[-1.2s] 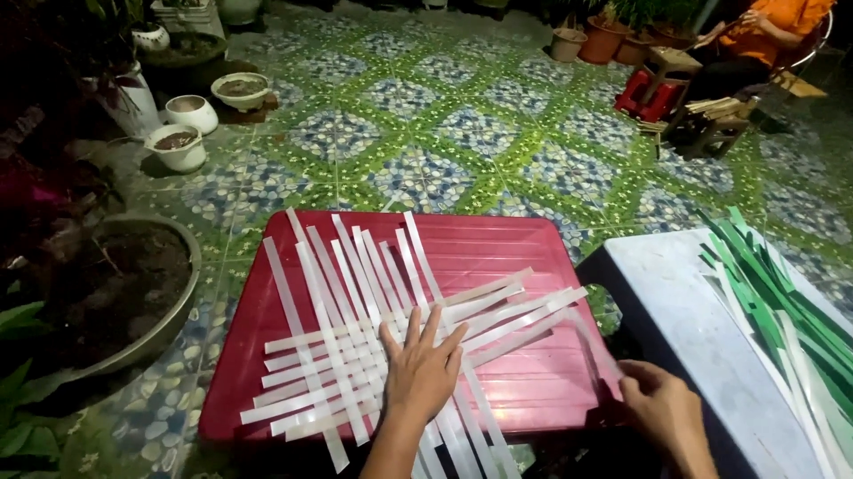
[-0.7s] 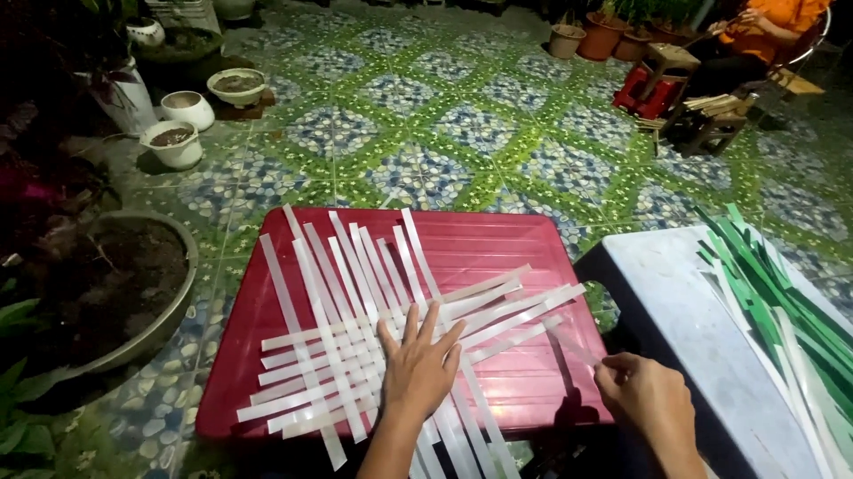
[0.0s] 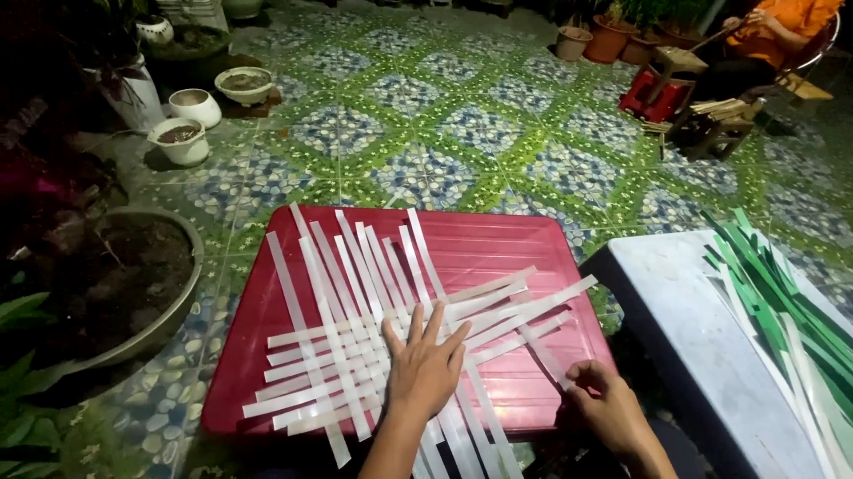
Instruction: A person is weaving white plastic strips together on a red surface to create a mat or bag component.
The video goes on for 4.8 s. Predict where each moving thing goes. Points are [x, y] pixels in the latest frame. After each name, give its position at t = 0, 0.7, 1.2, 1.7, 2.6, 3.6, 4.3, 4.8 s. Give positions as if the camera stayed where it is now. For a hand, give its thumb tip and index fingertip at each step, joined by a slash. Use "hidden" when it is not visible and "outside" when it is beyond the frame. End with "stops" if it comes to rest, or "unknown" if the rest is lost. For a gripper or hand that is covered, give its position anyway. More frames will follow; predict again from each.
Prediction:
loose white plastic strip: [556, 371] [556, 376] [559, 360] [550, 355] [527, 369] [506, 367] [504, 386] [504, 386]
right hand: [571, 386]/[567, 381] [570, 397]/[571, 392] [569, 372]/[563, 362] [557, 362]/[555, 348] [538, 387]/[526, 362] [513, 371]/[504, 355] [522, 314]/[520, 302] [517, 297]/[535, 298]

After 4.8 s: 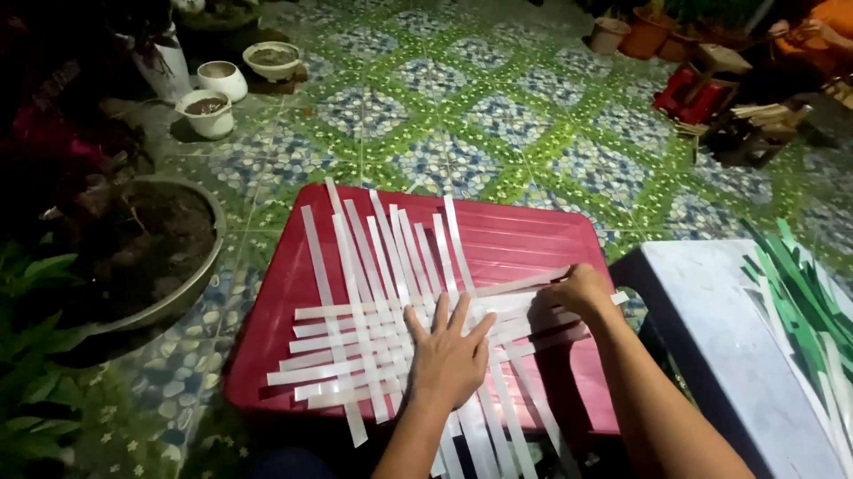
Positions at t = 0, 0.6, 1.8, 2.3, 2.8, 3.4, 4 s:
loose white plastic strip: [526, 382] [526, 382] [520, 373] [509, 377] [508, 377] [518, 368] [521, 368]
left hand: [486, 338]/[495, 313] [485, 339]/[490, 325] [485, 340]/[488, 327] [483, 340]/[485, 336] [484, 345]/[477, 355] [485, 338]/[485, 335] [484, 338]/[491, 318]
right hand: [544, 294]/[563, 295] [514, 273]/[529, 259] [489, 300]/[481, 300] [491, 306]/[486, 301] [487, 309]/[490, 300] [493, 318]/[505, 309] [500, 292]/[485, 297]

